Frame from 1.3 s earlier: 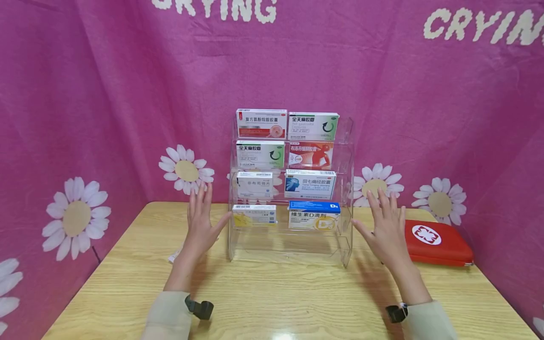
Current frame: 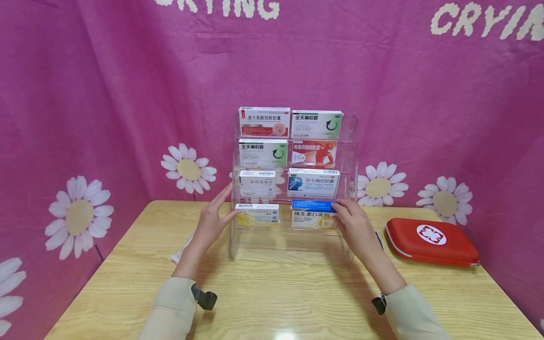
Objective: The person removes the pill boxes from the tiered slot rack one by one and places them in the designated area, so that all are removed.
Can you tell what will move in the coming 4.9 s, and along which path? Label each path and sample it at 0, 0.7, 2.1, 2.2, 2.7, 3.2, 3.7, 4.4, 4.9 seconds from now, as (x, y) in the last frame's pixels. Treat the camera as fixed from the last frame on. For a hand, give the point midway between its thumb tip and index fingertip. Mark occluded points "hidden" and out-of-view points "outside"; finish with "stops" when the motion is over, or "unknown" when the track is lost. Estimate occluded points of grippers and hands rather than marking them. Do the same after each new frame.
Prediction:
blue, white and orange vitamin D box: (315, 214) (313, 212) (268, 239) (262, 244) (239, 262) (225, 274) (222, 277) (219, 281) (219, 282)
right hand: (333, 210) (332, 209) (291, 237) (285, 240) (261, 255) (247, 261) (243, 261) stops

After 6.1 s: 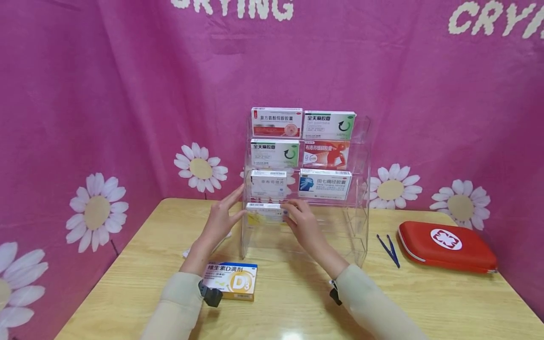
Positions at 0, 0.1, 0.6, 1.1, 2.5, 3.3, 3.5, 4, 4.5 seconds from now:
yellow and white pill box: (267, 213) (266, 213) (269, 212) (277, 207) (283, 270) (281, 277) (281, 279) stops
right hand: (285, 209) (285, 209) (289, 210) (299, 206) (303, 261) (300, 265) (299, 266) (297, 269) (297, 271)

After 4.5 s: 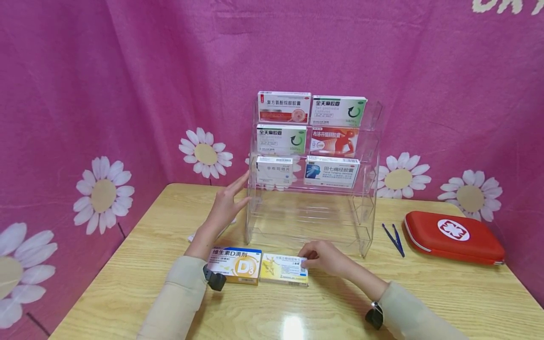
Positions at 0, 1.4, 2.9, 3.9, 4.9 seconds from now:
white pill box with teal figure: (332, 172) (331, 172) (329, 171) (313, 183) (248, 257)
right hand: (301, 259) (346, 175) (349, 167) (339, 187) (274, 248)

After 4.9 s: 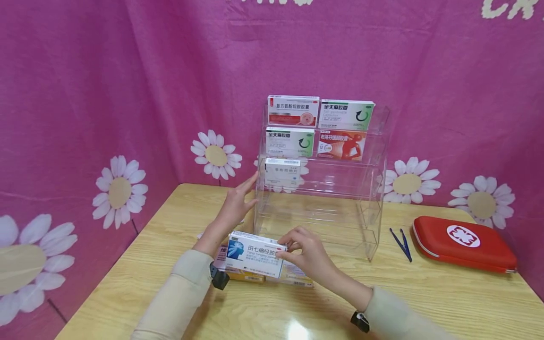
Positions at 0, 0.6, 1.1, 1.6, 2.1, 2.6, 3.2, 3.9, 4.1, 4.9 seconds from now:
white pill box with teal figure: (255, 255) (237, 280) (232, 296) stops
right hand: (281, 248) (262, 265) (256, 279) (257, 281) (256, 281) (258, 274) (283, 215) (296, 169) (296, 169) (308, 169)

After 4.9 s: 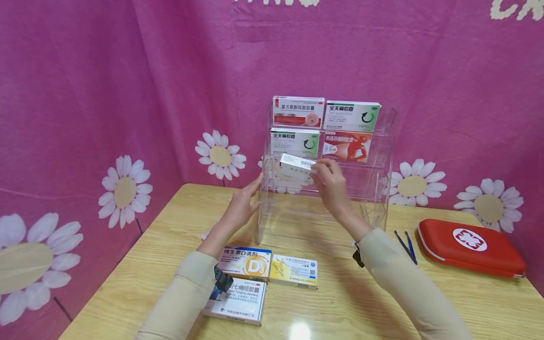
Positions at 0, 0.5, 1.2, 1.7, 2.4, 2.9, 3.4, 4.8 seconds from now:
small white pill box: (297, 169) (301, 184) (294, 259) (291, 295) (288, 305) stops
right hand: (313, 170) (319, 191) (313, 255) (309, 283) (306, 291) (308, 279) (338, 193) (363, 138)

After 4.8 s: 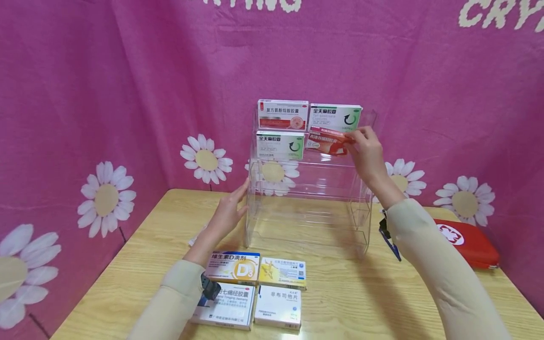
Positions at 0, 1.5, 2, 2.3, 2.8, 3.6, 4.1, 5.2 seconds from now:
red pill box: (328, 142) (335, 260) (333, 276) stops
green and white pill box: (280, 145) (280, 145) (280, 145) (280, 145) (280, 145) (280, 145) (280, 145) (298, 133)
right hand: (346, 140) (353, 251) (346, 260) (342, 263) (345, 262) (322, 179) (302, 141) (323, 139)

